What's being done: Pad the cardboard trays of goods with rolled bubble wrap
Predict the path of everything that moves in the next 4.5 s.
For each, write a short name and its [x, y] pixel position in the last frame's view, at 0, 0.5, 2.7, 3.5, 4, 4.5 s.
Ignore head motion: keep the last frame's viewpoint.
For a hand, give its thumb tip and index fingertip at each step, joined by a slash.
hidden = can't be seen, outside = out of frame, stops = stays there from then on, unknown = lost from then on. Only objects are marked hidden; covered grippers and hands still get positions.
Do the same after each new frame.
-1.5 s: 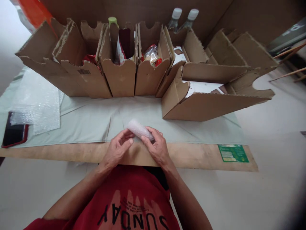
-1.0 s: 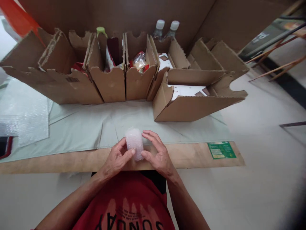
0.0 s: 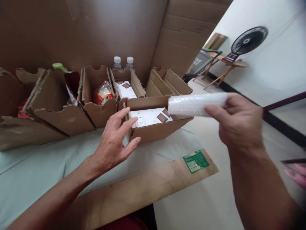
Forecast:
bubble wrap roll: [197, 104] [183, 108] [170, 125] [166, 122] [157, 121] [156, 128]
cardboard tray with white box: [153, 119] [154, 120] [149, 131] [147, 130] [130, 126] [136, 129]
left hand: [136, 137]/[140, 120] [136, 131]/[141, 127] [127, 156]/[119, 133] [130, 151]/[120, 129] unknown
right hand: [201, 107]/[207, 104] [185, 106]/[191, 105] [162, 114]/[160, 130] [166, 141]/[168, 134] [156, 153]/[158, 141] [145, 152]/[151, 140]

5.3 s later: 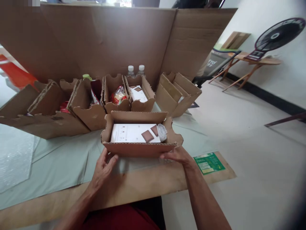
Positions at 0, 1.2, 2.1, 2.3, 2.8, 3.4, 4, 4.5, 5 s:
bubble wrap roll: [162, 132] hidden [164, 99] [164, 99] [164, 99] [164, 99] hidden hidden hidden
cardboard tray with white box: [141, 136] hidden [162, 97] [159, 93] stops
cardboard tray with white box: [139, 94] [139, 94] [139, 94] [139, 94] [143, 112] [170, 146] [132, 123] [149, 124] [153, 122]
left hand: [117, 154]/[116, 145] [145, 148]/[147, 136] [146, 149]/[150, 141] [146, 149]/[150, 141] [135, 147]/[137, 137] [140, 153]/[136, 135] [111, 140]/[106, 129] [119, 144]/[117, 131] [121, 142]/[121, 129]

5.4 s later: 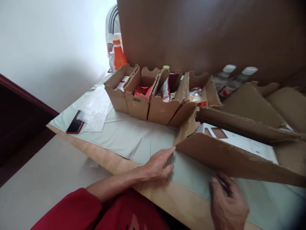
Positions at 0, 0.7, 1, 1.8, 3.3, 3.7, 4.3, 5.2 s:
narrow bubble wrap sheet: [97, 112] [95, 111] [102, 118] [132, 138] [111, 129] [95, 105] [98, 107] [98, 107]
square bubble wrap sheet: hidden hidden hidden [97, 102] [88, 136] [88, 136] [106, 143] [161, 174]
left hand: [173, 169]/[177, 148] [95, 130]/[98, 130] [104, 132]/[107, 132] [103, 113]/[107, 112] [105, 130]/[105, 122] [88, 102]/[85, 94] [95, 149]/[98, 142] [128, 178]/[138, 168]

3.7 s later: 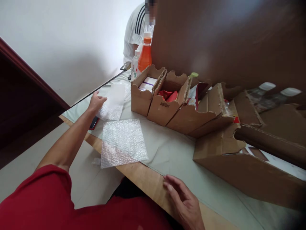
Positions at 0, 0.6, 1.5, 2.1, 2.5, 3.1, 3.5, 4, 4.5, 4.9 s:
narrow bubble wrap sheet: [112, 102] [118, 106] stops
square bubble wrap sheet: [123, 142] [125, 146] [183, 189] [183, 194] [179, 190] [182, 196] [182, 168] [183, 170] [183, 167] [181, 167]
left hand: [108, 99]/[105, 90] [113, 152]/[116, 144] [148, 188]/[158, 179] [160, 180]/[157, 182] [154, 172]/[151, 169] [157, 172]/[154, 173] [175, 144]/[182, 135] [162, 197]/[178, 191] [170, 181]/[174, 178] [167, 170]/[169, 167]
right hand: [169, 183]/[166, 177] [145, 151]/[144, 150] outside/[200, 217] [211, 217]/[202, 214] [205, 203]/[206, 199] [206, 205]/[205, 205] [196, 198]/[199, 179] [189, 192]/[180, 183] [191, 203]/[194, 182] [189, 183]/[190, 171]

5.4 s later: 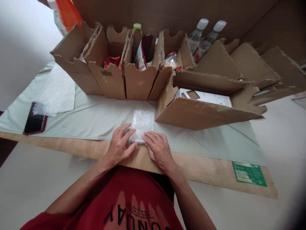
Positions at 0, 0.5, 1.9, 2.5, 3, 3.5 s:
square bubble wrap sheet: [142, 127] [143, 131] [145, 148] [164, 157] [208, 84] [183, 89]
left hand: [134, 140]/[136, 131] [134, 132]/[137, 127] [142, 156]/[141, 140] [151, 163]/[158, 149] [152, 123]/[151, 122] [153, 126]/[152, 124]
right hand: [146, 142]/[139, 137] [146, 140]/[143, 132] [147, 147]/[147, 140] [178, 160]/[173, 149] [219, 75]/[213, 76] [187, 83]/[187, 82]

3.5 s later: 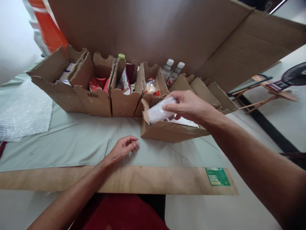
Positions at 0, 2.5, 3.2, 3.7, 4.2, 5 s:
cardboard tray with white box: [173, 125] [176, 123] [168, 133] [177, 137] [172, 128] [178, 116]
square bubble wrap sheet: [162, 111] [153, 116] [128, 131] [153, 144] [163, 143] [175, 128]
right hand: [164, 108]/[164, 107] [189, 139]/[191, 130] [187, 160]/[187, 143] [209, 147]/[198, 132] [193, 122]/[185, 113] [188, 124]/[176, 123]

